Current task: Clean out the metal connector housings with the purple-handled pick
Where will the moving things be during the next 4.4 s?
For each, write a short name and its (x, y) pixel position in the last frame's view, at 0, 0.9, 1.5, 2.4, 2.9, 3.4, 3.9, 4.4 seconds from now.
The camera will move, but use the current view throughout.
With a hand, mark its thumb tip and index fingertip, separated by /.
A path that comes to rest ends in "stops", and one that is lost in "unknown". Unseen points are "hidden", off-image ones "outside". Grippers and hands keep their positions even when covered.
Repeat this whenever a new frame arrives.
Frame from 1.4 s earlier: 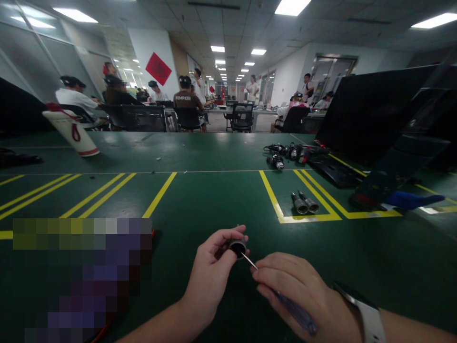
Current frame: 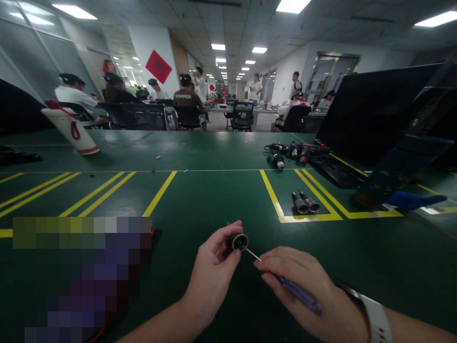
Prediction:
purple-handled pick: (286, 282) (285, 291) (283, 295) (285, 308) (296, 311) (277, 275) (341, 205) (347, 211)
metal connector housing: (239, 242) (241, 243) (241, 246) (241, 250) (241, 249) (255, 260) (329, 201) (327, 207)
left hand: (244, 249)/(244, 231) (244, 247)/(241, 231) (241, 245)/(245, 239) (241, 246)/(247, 240) (242, 245)/(247, 240) (259, 268)/(252, 234) (257, 271)/(256, 243) (259, 274)/(259, 247)
right hand: (271, 277)/(253, 269) (270, 283)/(252, 274) (267, 286)/(250, 280) (269, 291)/(254, 284) (280, 297)/(263, 290) (267, 278)/(257, 272) (333, 211)/(328, 203) (336, 215)/(328, 205)

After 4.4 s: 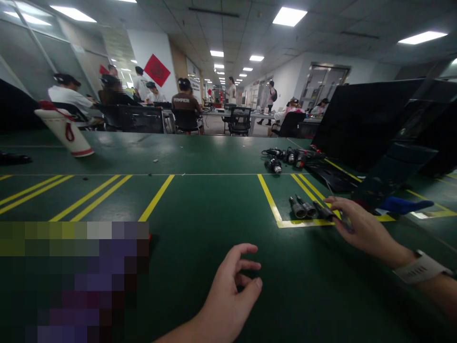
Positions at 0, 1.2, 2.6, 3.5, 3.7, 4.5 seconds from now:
purple-handled pick: (343, 215) (268, 244) (283, 246) (272, 255) (271, 254) (274, 250)
metal connector housing: (296, 208) (247, 261) (236, 236) (243, 244) (247, 248) (244, 245)
left hand: (259, 281)/(258, 253) (254, 272)/(256, 239) (233, 247)/(239, 231) (246, 249)/(246, 232) (251, 252)/(252, 236) (246, 248)/(246, 230)
right hand: (332, 220)/(324, 209) (260, 262)/(256, 249) (270, 248)/(268, 252) (262, 255)/(257, 259) (262, 256)/(258, 260) (265, 254)/(258, 255)

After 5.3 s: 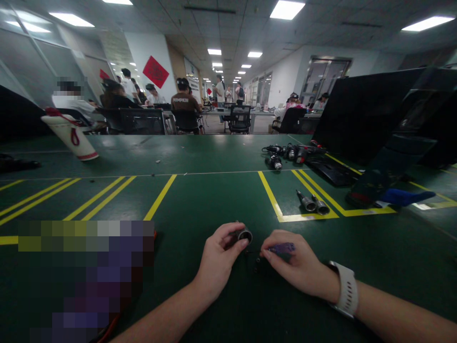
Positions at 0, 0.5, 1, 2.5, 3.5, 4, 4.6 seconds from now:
purple-handled pick: (275, 250) (280, 236) (274, 275) (272, 294) (277, 259) (277, 255) (275, 261)
metal connector housing: (243, 238) (235, 233) (239, 236) stops
left hand: (246, 242)/(245, 227) (235, 238)/(236, 220) (242, 243)/(242, 225) (243, 243)/(243, 229) (240, 245)/(243, 228) stops
right hand: (266, 253)/(262, 255) (270, 237)/(265, 241) (267, 272)/(254, 264) (265, 281)/(251, 280) (267, 259)/(256, 260) (267, 256)/(255, 251) (266, 260)/(253, 254)

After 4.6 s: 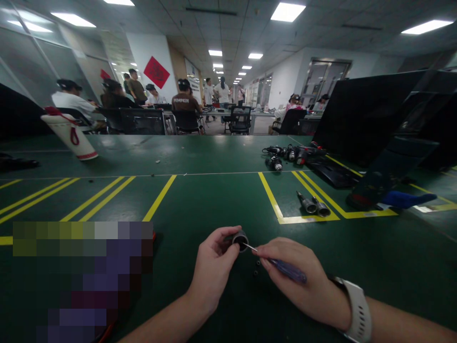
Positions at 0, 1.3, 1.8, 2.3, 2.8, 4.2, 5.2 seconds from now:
purple-handled pick: (276, 264) (273, 278) (271, 284) (277, 266) (280, 258) (287, 251) (278, 236)
metal connector housing: (239, 241) (239, 242) (240, 242) (243, 242) (242, 241) (245, 253) (239, 246)
left hand: (239, 244)/(241, 229) (239, 242)/(245, 229) (239, 243)/(246, 231) (244, 246)/(247, 227) (245, 245)/(245, 227) (246, 257)/(254, 245) (244, 250)/(247, 237)
right hand: (267, 263)/(253, 257) (266, 276)/(250, 267) (264, 279)/(247, 272) (268, 265)/(254, 262) (270, 259)/(257, 257) (272, 265)/(265, 260) (272, 236)/(267, 234)

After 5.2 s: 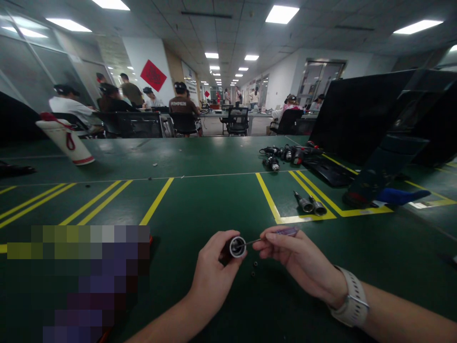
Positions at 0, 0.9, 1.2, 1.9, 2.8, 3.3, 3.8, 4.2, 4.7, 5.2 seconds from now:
purple-handled pick: (273, 236) (275, 291) (276, 293) (275, 301) (280, 287) (279, 242) (275, 236) (301, 241) (303, 304) (301, 313)
metal connector housing: (236, 248) (235, 249) (235, 249) (236, 250) (237, 257) (241, 262) (245, 268) (248, 273) (251, 278) (250, 283)
left hand: (241, 251)/(243, 238) (236, 250)/(242, 237) (237, 250)/(242, 237) (238, 251)/(245, 239) (240, 258)/(248, 250) unknown
right hand: (267, 237)/(262, 235) (268, 285)/(246, 279) (270, 289)/(249, 283) (268, 295)/(250, 290) (272, 282)/(261, 285) (268, 249)/(268, 256) (266, 237)/(268, 242) (293, 237)/(291, 245) (284, 297)/(269, 301) (282, 306)/(270, 317)

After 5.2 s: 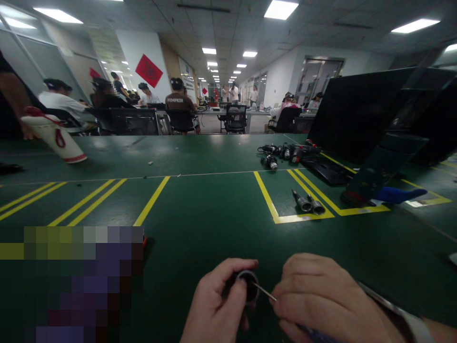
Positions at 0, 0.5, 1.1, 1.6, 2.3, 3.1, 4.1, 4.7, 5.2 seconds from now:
purple-handled pick: (301, 323) (276, 309) (282, 314) (277, 285) (273, 261) (288, 259) (283, 310) (297, 309) (329, 190)
metal connector housing: (247, 287) (249, 289) (250, 289) (247, 287) (230, 246) (236, 252) (235, 257) (237, 254) (268, 215)
left hand: (250, 276)/(259, 267) (251, 281)/(262, 267) (249, 283)/(261, 269) (249, 278)/(260, 266) (228, 246)/(231, 232) (240, 259)/(237, 235) (238, 259)/(241, 243) (240, 255)/(241, 237) (273, 222)/(270, 201)
right hand: (281, 315)/(269, 327) (285, 334)/(272, 340) (290, 337)/(277, 341) unknown

